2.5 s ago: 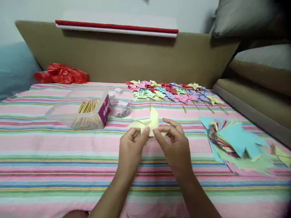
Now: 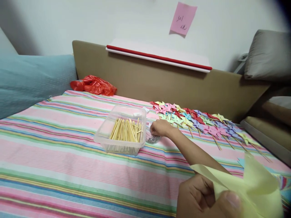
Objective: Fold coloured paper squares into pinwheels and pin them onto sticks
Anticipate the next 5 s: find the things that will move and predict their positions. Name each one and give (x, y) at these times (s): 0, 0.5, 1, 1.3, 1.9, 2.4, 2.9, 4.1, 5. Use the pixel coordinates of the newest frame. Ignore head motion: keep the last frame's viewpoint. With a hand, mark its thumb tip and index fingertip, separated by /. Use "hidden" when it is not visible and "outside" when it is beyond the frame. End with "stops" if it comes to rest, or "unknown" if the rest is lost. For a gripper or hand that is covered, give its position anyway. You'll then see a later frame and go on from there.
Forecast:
yellow paper pinwheel: hidden (210, 171) (196, 155) (203, 158) (211, 166) (224, 171) (229, 174) (233, 178) (237, 188)
small metal pin: hidden hidden hidden hidden (236, 182) (230, 185) hidden hidden hidden
right hand: (151, 134)/(153, 131) (194, 149)/(194, 155) (219, 181)/(212, 167) (209, 186)/(205, 171) (245, 187)/(241, 184) (236, 187)/(234, 187) (237, 187)/(233, 187) (243, 187)/(240, 172) (241, 188)/(227, 182)

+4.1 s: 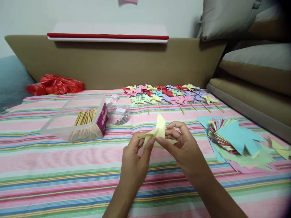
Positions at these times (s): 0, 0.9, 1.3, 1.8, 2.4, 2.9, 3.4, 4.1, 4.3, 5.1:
yellow paper pinwheel: (157, 133) (159, 140) (158, 142) (156, 146) (155, 137) (179, 120) (181, 119) (187, 121) (189, 130) (186, 143)
wooden stick: hidden hidden hidden hidden hidden hidden hidden (151, 122) (162, 121) (172, 130)
left hand: (153, 139)/(154, 138) (153, 144)/(154, 141) (152, 146)/(154, 142) (148, 149)/(153, 145) (147, 142)/(149, 138) (80, 111)/(79, 114) (93, 115)/(89, 116) (152, 126)/(153, 133) (160, 132)/(162, 133) (162, 140)/(166, 142)
right hand: (158, 137)/(165, 128) (158, 139)/(155, 138) (158, 140)/(156, 139) (160, 142)/(159, 143) (159, 138)/(157, 135) (179, 120)/(175, 115) (182, 118)/(177, 115) (186, 121)/(177, 118) (189, 126)/(183, 126) (194, 133)/(195, 132)

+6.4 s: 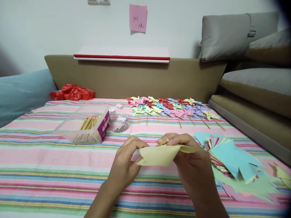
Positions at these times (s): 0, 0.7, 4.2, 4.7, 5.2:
yellow paper pinwheel: (164, 154) (169, 166) (149, 100) stops
wooden stick: (160, 144) (156, 155) hidden hidden hidden
left hand: (146, 151)/(149, 153) (139, 156)/(148, 156) unknown
right hand: (170, 147)/(168, 146) (166, 155)/(162, 155) (150, 113)/(155, 120) (220, 153)/(223, 142) (222, 156)/(217, 150)

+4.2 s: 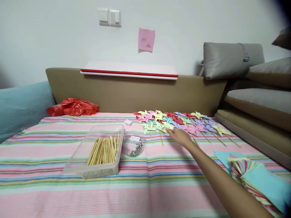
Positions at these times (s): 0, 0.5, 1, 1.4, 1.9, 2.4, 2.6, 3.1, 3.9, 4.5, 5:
light blue paper square: (268, 187) (268, 187) (272, 182) (282, 186) (287, 177) outside outside (185, 172) (187, 170) (190, 172) (189, 172)
right hand: (167, 131)/(173, 138) (260, 181)/(256, 165) (263, 184)/(251, 175) (268, 185)/(253, 174) outside/(276, 175) outside outside (211, 171)/(200, 148) (198, 177)/(194, 182) (200, 177)/(198, 181) (206, 177)/(208, 181)

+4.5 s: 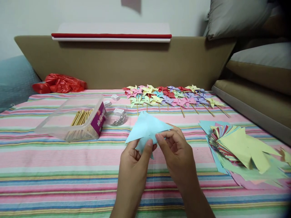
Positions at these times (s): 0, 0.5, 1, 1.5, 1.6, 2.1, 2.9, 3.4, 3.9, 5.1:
light blue paper square: (148, 131) (146, 131) (156, 143) (157, 144) (160, 137) (158, 135) (139, 131) (151, 133) (152, 132) (149, 133)
left hand: (153, 139)/(154, 136) (152, 138)/(151, 139) (157, 149)/(154, 139) (156, 149)/(148, 130) (156, 145)/(146, 129) (155, 140)/(155, 144) (138, 134)/(138, 139) (150, 139)/(149, 142) (153, 140)/(151, 145) (148, 138)/(147, 141)
right hand: (158, 136)/(157, 140) (162, 135)/(166, 139) (164, 144)/(155, 139) (158, 144)/(154, 146) (161, 138)/(158, 142) (159, 135)/(155, 135) (148, 148)/(146, 147) (156, 140)/(155, 141) (155, 139)/(155, 141) (171, 133)/(175, 131)

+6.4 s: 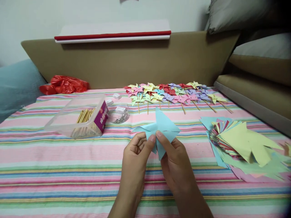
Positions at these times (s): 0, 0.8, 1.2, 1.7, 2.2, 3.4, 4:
light blue paper square: (159, 130) (139, 131) (145, 131) (146, 131) (148, 130) (156, 144) (159, 132)
left hand: (155, 135)/(155, 135) (137, 130)/(136, 137) (145, 133)/(145, 138) (147, 134)/(146, 141) (149, 135)/(147, 141) (155, 144)/(156, 140) (159, 139)/(156, 135)
right hand: (156, 132)/(153, 131) (147, 151)/(144, 144) (152, 135)/(149, 139) (149, 136)/(154, 141) (149, 136)/(155, 143) (158, 143)/(152, 136) (161, 131)/(156, 135)

